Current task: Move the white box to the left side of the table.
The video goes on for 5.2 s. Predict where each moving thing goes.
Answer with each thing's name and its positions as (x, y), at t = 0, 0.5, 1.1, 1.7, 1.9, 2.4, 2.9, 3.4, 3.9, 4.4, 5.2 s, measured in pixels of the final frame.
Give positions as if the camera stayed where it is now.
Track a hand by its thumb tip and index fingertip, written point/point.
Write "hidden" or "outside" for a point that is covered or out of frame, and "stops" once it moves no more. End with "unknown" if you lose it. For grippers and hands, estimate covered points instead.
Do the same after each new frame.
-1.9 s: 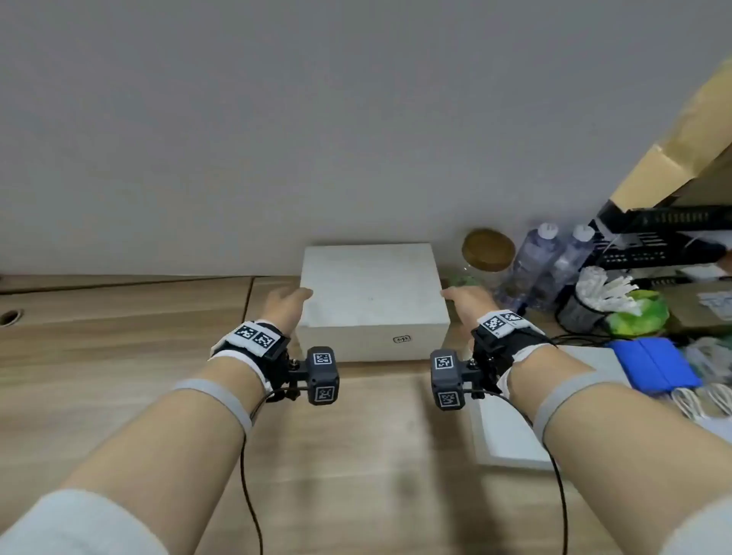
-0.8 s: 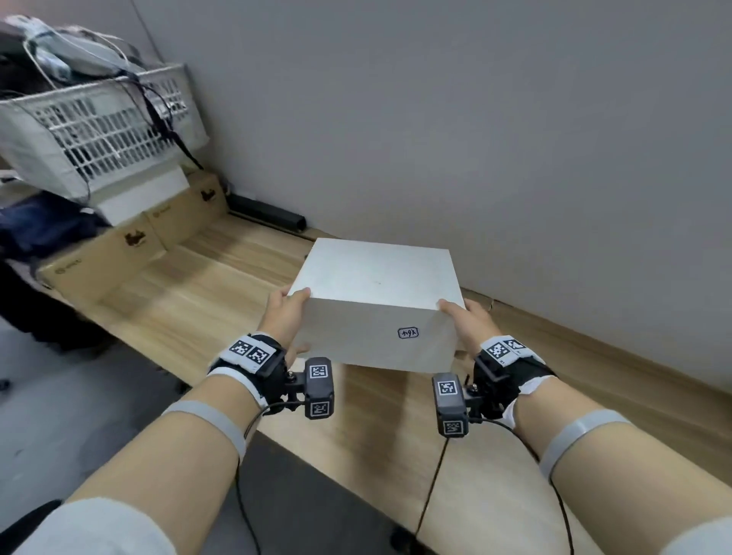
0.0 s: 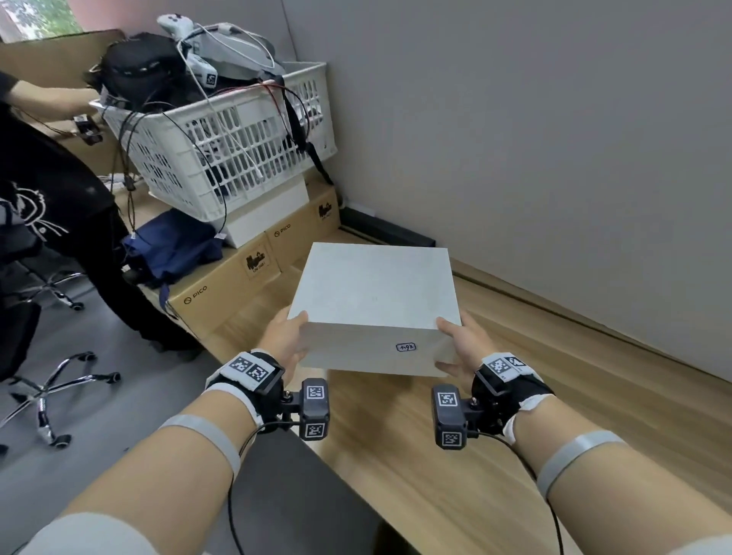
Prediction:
tall white box: (375, 307) (350, 275) (350, 244) (348, 234) stops
left hand: (305, 314)/(304, 305) (292, 263)/(293, 260) (306, 233)/(295, 247) (319, 234)/(308, 240) (330, 246)/(328, 246) (508, 325)/(515, 329) outside unknown
right hand: (437, 320)/(440, 306) (387, 280)/(398, 274) (363, 254)/(379, 250) (359, 245)/(375, 247) (372, 251)/(382, 254) (580, 351)/(575, 352) unknown

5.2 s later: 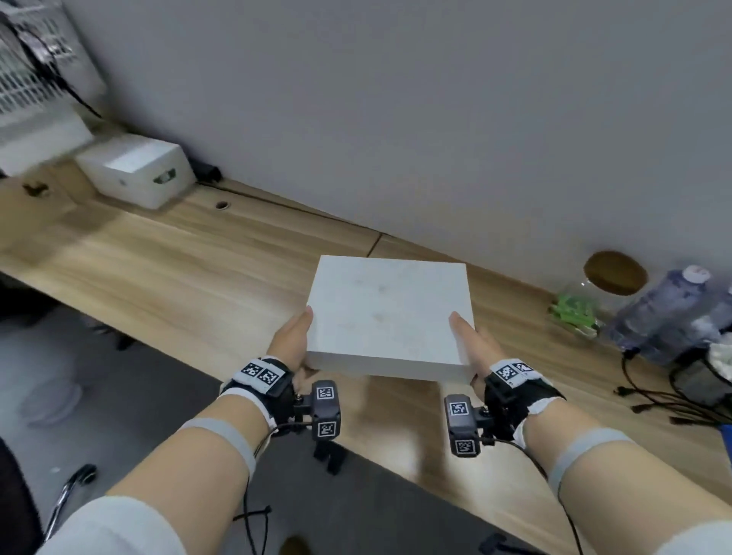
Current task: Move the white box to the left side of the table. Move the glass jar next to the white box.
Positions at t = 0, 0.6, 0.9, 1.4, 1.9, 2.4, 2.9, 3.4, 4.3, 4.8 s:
flat white box: (391, 316) (218, 265) (187, 245) (192, 216) (206, 204) (206, 196) stops
left hand: (309, 307)/(319, 315) (104, 261)/(121, 270) (101, 234)/(108, 240) (128, 203)/(127, 211) (154, 195)/(158, 209) (156, 197)/(161, 206) (171, 189)/(177, 193) (276, 227)/(280, 229) (558, 378)/(557, 380) (597, 316)/(585, 309)
right hand: (448, 311)/(458, 330) (264, 254)/(285, 275) (224, 227)/(235, 256) (208, 212)/(231, 227) (207, 201)/(222, 205) (202, 202)/(219, 201) (200, 191)/(218, 191) (297, 259)/(303, 255) (617, 476)/(609, 469) (640, 389)/(631, 380)

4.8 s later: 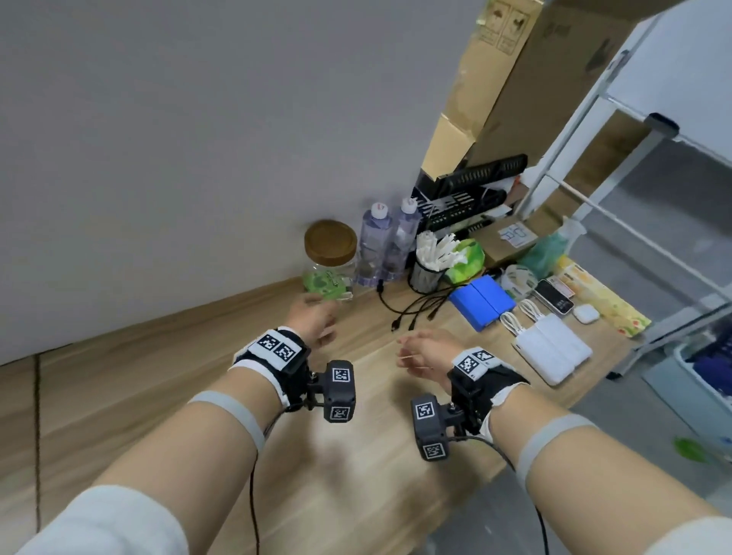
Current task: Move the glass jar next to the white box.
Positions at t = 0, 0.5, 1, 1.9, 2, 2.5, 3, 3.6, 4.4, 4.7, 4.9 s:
glass jar with wooden lid: (329, 261) (339, 256) (281, 315) outside outside outside outside outside outside stops
left hand: (341, 303)/(329, 299) (360, 255)/(313, 223) (270, 300)/(220, 312) unknown
right hand: (407, 347)/(399, 347) (373, 294)/(368, 307) (315, 275)/(305, 312) outside outside outside outside outside outside outside outside

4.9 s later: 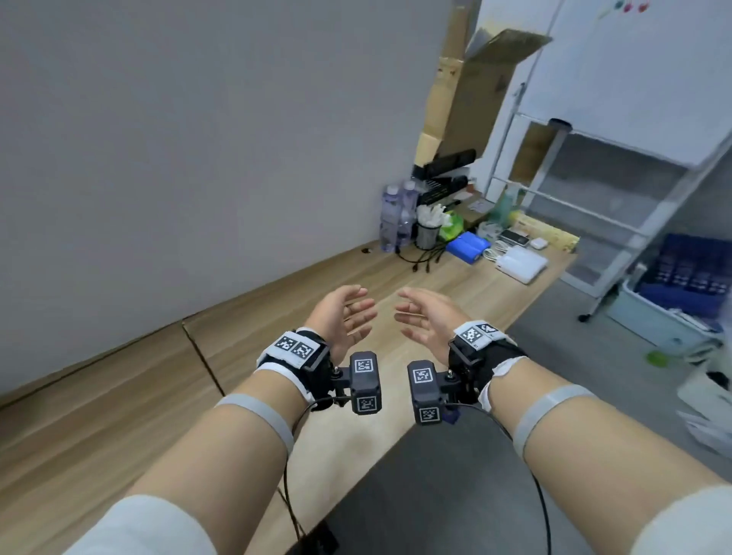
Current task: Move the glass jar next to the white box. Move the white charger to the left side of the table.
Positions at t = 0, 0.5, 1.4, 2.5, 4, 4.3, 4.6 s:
white charger with cable loop: (516, 269) (516, 269) (521, 257) (471, 275) outside outside hidden
white charger with cable loop: (527, 261) (527, 261) (528, 251) (469, 270) outside outside outside
left hand: (361, 288)/(371, 293) (489, 269)/(494, 271) (520, 256)/(511, 263) (470, 268)/(469, 282) outside outside unknown
right hand: (401, 291)/(397, 293) (533, 284)/(527, 289) (541, 255)/(540, 254) (472, 252)/(470, 264) outside outside outside

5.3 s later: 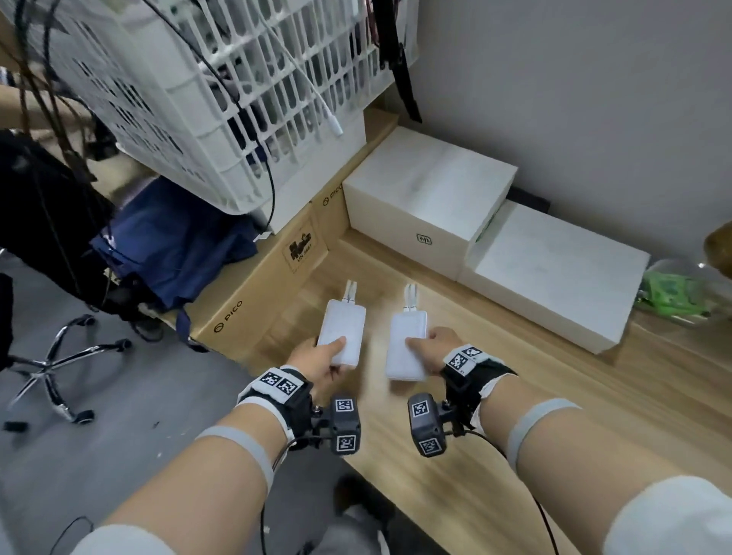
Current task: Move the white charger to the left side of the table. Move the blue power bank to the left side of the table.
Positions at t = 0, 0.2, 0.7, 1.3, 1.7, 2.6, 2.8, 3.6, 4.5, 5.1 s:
white charger with cable loop: (342, 332) (344, 307) (332, 267) (330, 264) (332, 270) stops
white charger with cable loop: (407, 344) (401, 328) (361, 285) stops
left hand: (344, 341)/(341, 346) (347, 313)/(344, 318) (328, 291)/(325, 289) (326, 290)/(331, 286) (354, 292)/(357, 297) unknown
right hand: (409, 343)/(416, 348) (399, 323)/(407, 329) (372, 283)/(368, 277) (352, 282)/(357, 271) (392, 297)/(394, 290) unknown

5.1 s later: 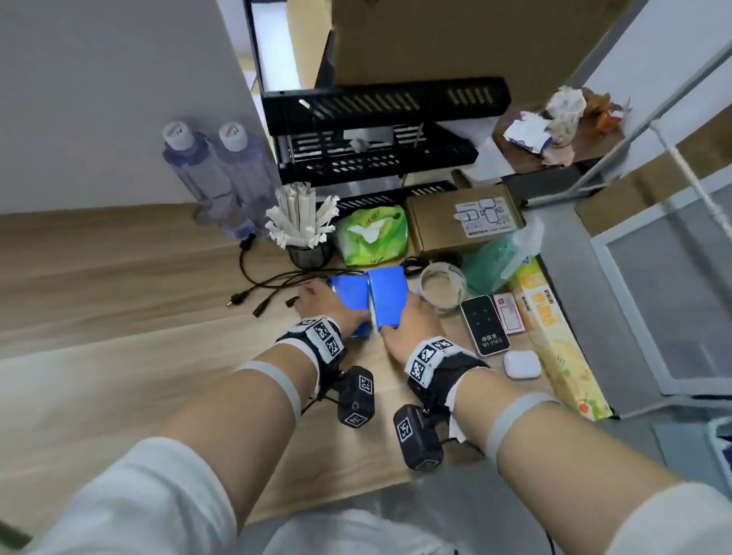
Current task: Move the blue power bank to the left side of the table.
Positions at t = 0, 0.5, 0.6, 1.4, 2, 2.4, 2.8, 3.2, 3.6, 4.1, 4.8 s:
blue power bank: (351, 298) (329, 301) (324, 304) (5, 471) outside hidden hidden hidden hidden hidden outside
blue power bank: (388, 295) (376, 285) (374, 290) (166, 342) outside outside outside hidden outside outside outside
left hand: (370, 313)/(316, 288) (342, 329)/(306, 297) (339, 330)/(302, 302) (30, 419)/(16, 438) outside unknown
right hand: (383, 327)/(406, 302) (361, 311)/(390, 257) (362, 320)/(391, 262) (115, 359)/(149, 350) outside outside unknown

